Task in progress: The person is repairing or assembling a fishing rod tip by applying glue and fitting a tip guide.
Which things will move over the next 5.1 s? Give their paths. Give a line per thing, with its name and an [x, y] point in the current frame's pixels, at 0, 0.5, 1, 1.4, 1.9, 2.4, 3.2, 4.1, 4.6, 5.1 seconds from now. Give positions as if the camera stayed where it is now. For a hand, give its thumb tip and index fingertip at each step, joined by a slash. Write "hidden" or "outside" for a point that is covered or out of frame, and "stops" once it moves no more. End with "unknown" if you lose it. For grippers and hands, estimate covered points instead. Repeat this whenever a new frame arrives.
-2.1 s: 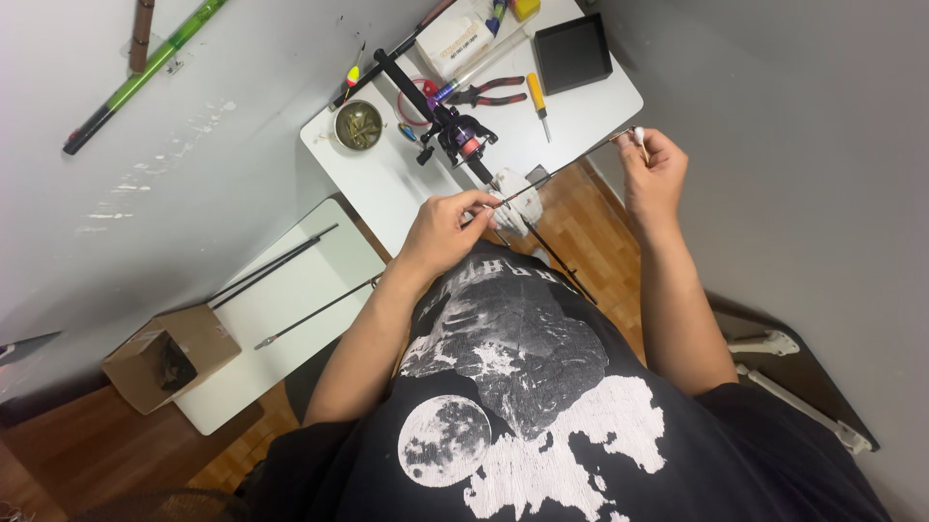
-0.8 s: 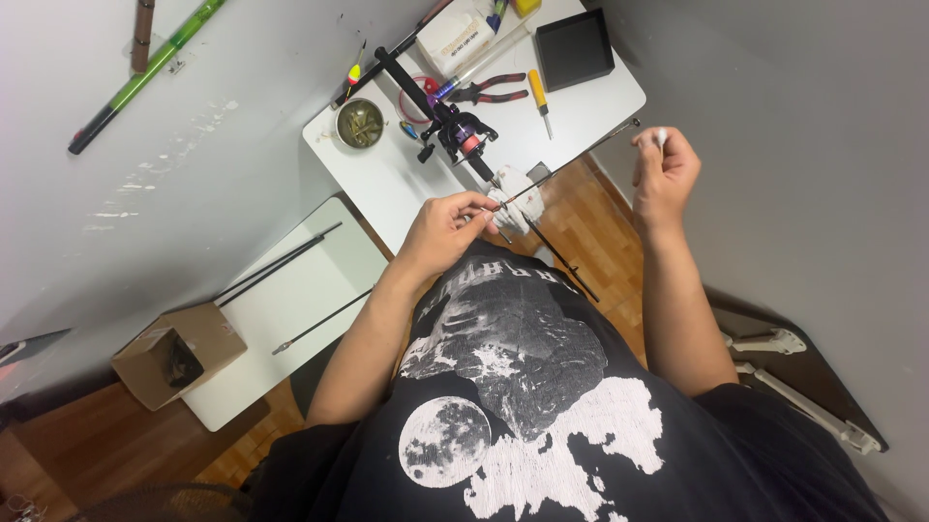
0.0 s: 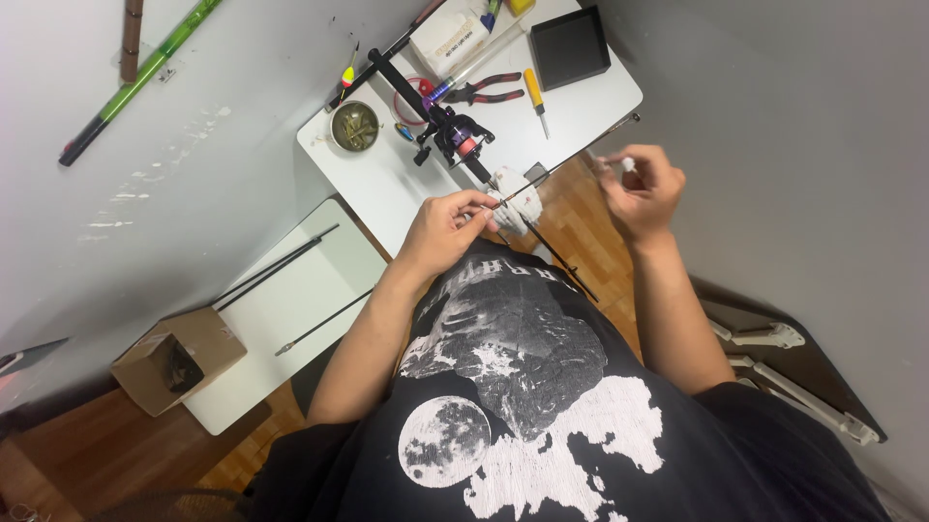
cotton swab: [630, 168] [656, 146] [658, 135] [655, 131] [650, 130] [657, 129] [667, 130] stops
right hand: [603, 157]/[609, 155] [628, 136]/[636, 132] [631, 136]/[629, 138] [635, 140]/[633, 139] [636, 143]/[634, 142] [638, 143]/[636, 139] [637, 134]/[640, 140] [638, 135]/[639, 148] [644, 136]/[638, 140] [636, 141]/[637, 142]

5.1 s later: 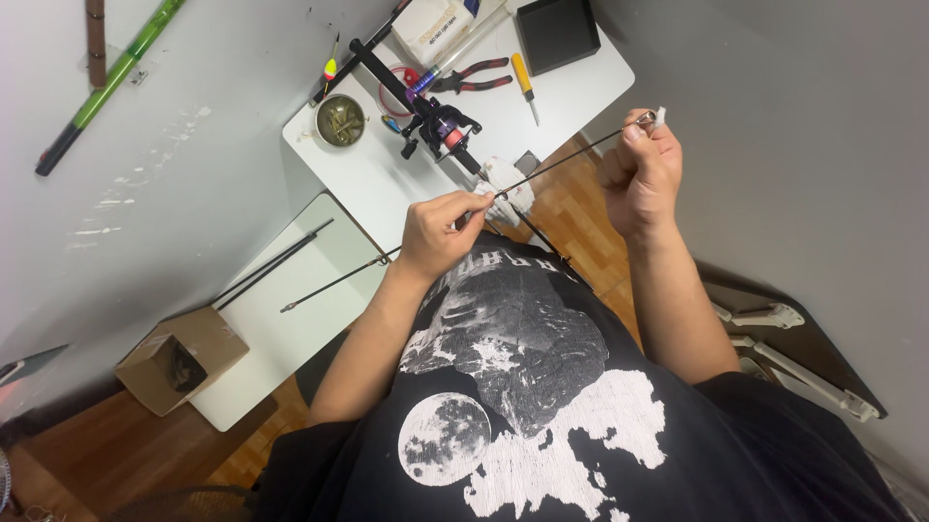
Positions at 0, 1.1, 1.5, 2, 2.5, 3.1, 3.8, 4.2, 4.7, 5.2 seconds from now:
cotton swab: [659, 120] [667, 121] [664, 118] [660, 119] [669, 123] [642, 130] [640, 136] [642, 128] [623, 140] [652, 132]
right hand: [631, 130]/[632, 130] [652, 135]/[646, 132] [650, 135]/[643, 133] [646, 135]/[638, 132] [640, 136]/[638, 132] [632, 134]/[626, 131] [646, 137]/[648, 136] [650, 132]/[656, 130] [633, 147]/[637, 138] [640, 119]/[649, 102]

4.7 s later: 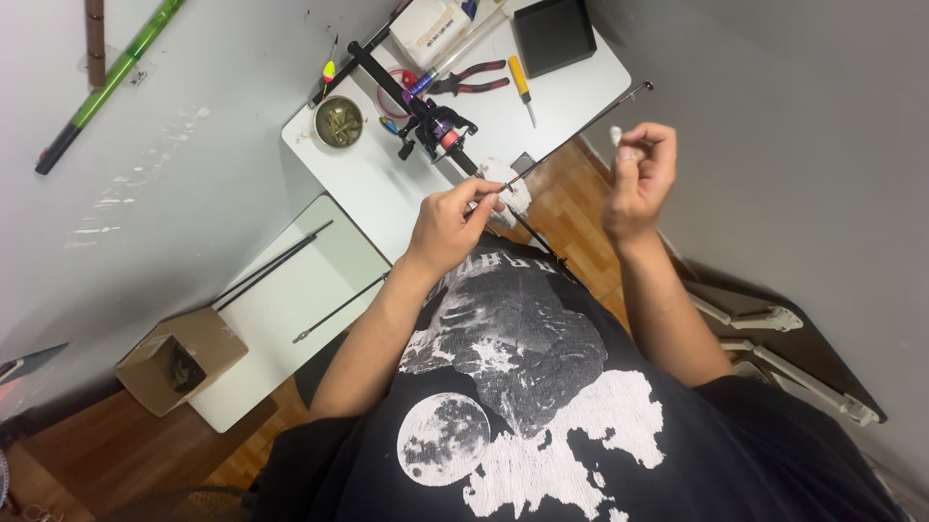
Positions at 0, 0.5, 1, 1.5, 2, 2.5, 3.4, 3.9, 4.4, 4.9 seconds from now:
thin black fishing rod tip section: [507, 184] [509, 191] [504, 193] [505, 192] [506, 182] [503, 185] [488, 160] [509, 160] [511, 164] [513, 152]
cotton swab: [618, 141] [647, 132] [642, 127] [631, 133] [530, 171] [532, 171] [631, 124] [577, 130] [580, 122] [538, 160]
left hand: [493, 196]/[500, 186] [495, 201]/[502, 193] [490, 204]/[496, 194] [488, 205]/[495, 195] [495, 195]/[502, 183] [491, 196]/[501, 180] [440, 208]/[446, 195] [458, 200]/[470, 183] [463, 202]/[477, 186] [475, 192]/[479, 176]
right hand: [628, 147]/[632, 139] [634, 119]/[643, 103] [637, 117]/[638, 114] [626, 127]/[622, 119] [546, 170]/[542, 168] [524, 167]/[533, 160] [625, 121]/[612, 123] [585, 140]/[592, 142] [585, 136]/[587, 135] [553, 168]/[547, 133]

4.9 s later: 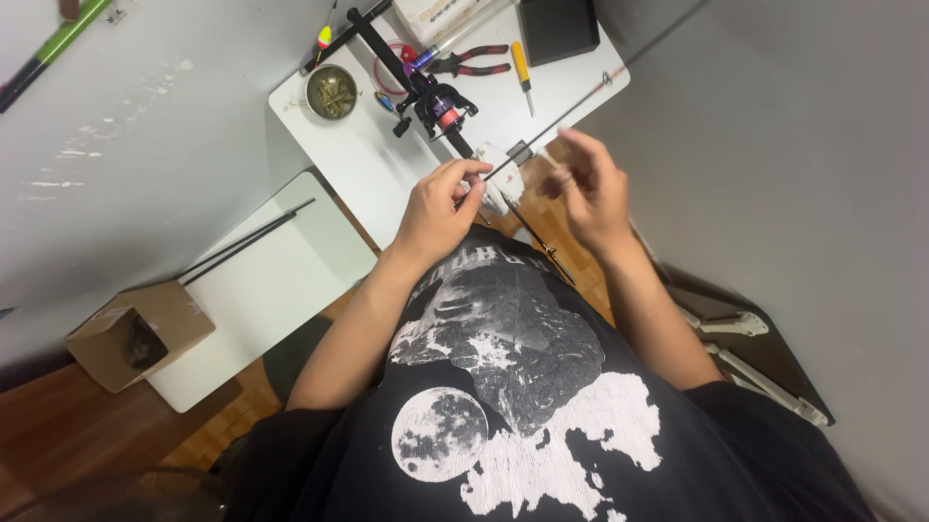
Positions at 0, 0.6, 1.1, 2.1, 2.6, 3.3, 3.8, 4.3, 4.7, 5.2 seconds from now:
thin black fishing rod tip section: [525, 148] [519, 160] [530, 150] [542, 151] [543, 153] [540, 140] [548, 151] [552, 154] [556, 152] [563, 158]
cotton swab: [547, 158] [543, 124] [506, 180] [518, 183] [515, 186] [523, 186] [525, 183] [526, 182] [524, 182] [543, 180]
left hand: [483, 185]/[488, 169] [462, 205]/[467, 189] [482, 196]/[484, 185] [499, 193]/[498, 190] [501, 194]/[498, 186] [497, 184]/[495, 187] [499, 185]/[506, 188] [507, 188]/[507, 190] stops
right hand: [561, 167]/[559, 131] [559, 142]/[550, 130] [517, 194]/[496, 173] [522, 192]/[523, 182] [521, 197]/[518, 186] [527, 186]/[528, 176] [526, 189]/[527, 178] [530, 183]/[533, 177] [527, 187]/[530, 181] [553, 179]/[547, 181]

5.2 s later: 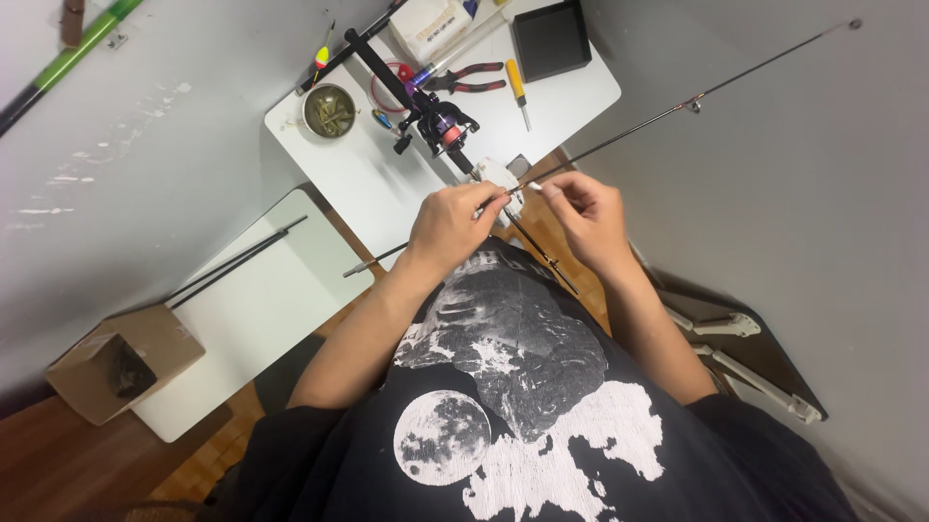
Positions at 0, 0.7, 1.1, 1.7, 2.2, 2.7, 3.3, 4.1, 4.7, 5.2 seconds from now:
thin black fishing rod tip section: [559, 167] [556, 164] [557, 162] [560, 166] [562, 164] [561, 165] [561, 165] [506, 126] [524, 133] [529, 133]
cotton swab: [540, 188] [529, 197] [529, 195] [533, 196] [529, 199] [529, 200] [528, 198] [532, 187] [503, 166] [520, 159]
left hand: [507, 198]/[502, 195] [504, 194]/[501, 189] [506, 193]/[504, 190] [509, 196]/[506, 193] [509, 196]/[504, 193] [509, 196]/[504, 193] [509, 194]/[506, 191] [463, 174]/[485, 150] [474, 187]/[489, 168] [478, 187]/[494, 169]
right hand: [549, 188]/[543, 189] [534, 200]/[533, 193] [533, 199]/[536, 192] [545, 198]/[551, 197] [540, 196]/[543, 199] [541, 202]/[544, 193] [536, 198]/[539, 190] [539, 189]/[542, 183] [507, 176]/[507, 169] [527, 162]/[531, 158]

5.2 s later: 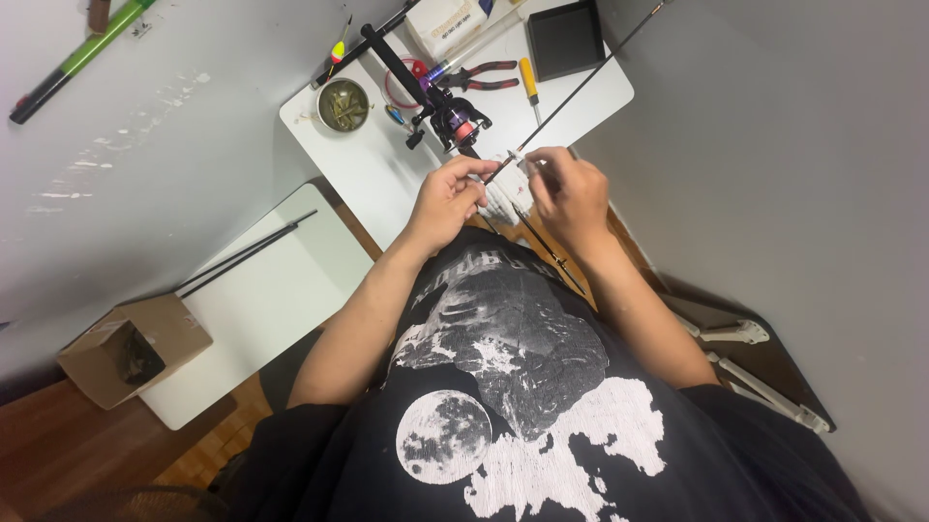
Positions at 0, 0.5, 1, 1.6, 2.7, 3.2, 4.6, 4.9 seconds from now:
thin black fishing rod tip section: [533, 133] [519, 135] [492, 161] [464, 170] [501, 142] [511, 153] stops
cotton swab: [524, 160] [521, 161] [500, 133] [503, 113] [517, 202] [511, 213] [512, 221] [515, 223]
left hand: [482, 186]/[498, 168] [473, 187]/[487, 169] [450, 234]/[463, 224] [431, 269]/[442, 239] [487, 224]/[492, 189] [495, 233]/[504, 202] stops
right hand: [531, 162]/[534, 158] [532, 156]/[530, 159] [501, 132]/[502, 131] [506, 112]/[508, 110] [516, 206]/[520, 202] [514, 218]/[517, 211] [516, 223]/[515, 218] [517, 225]/[520, 220]

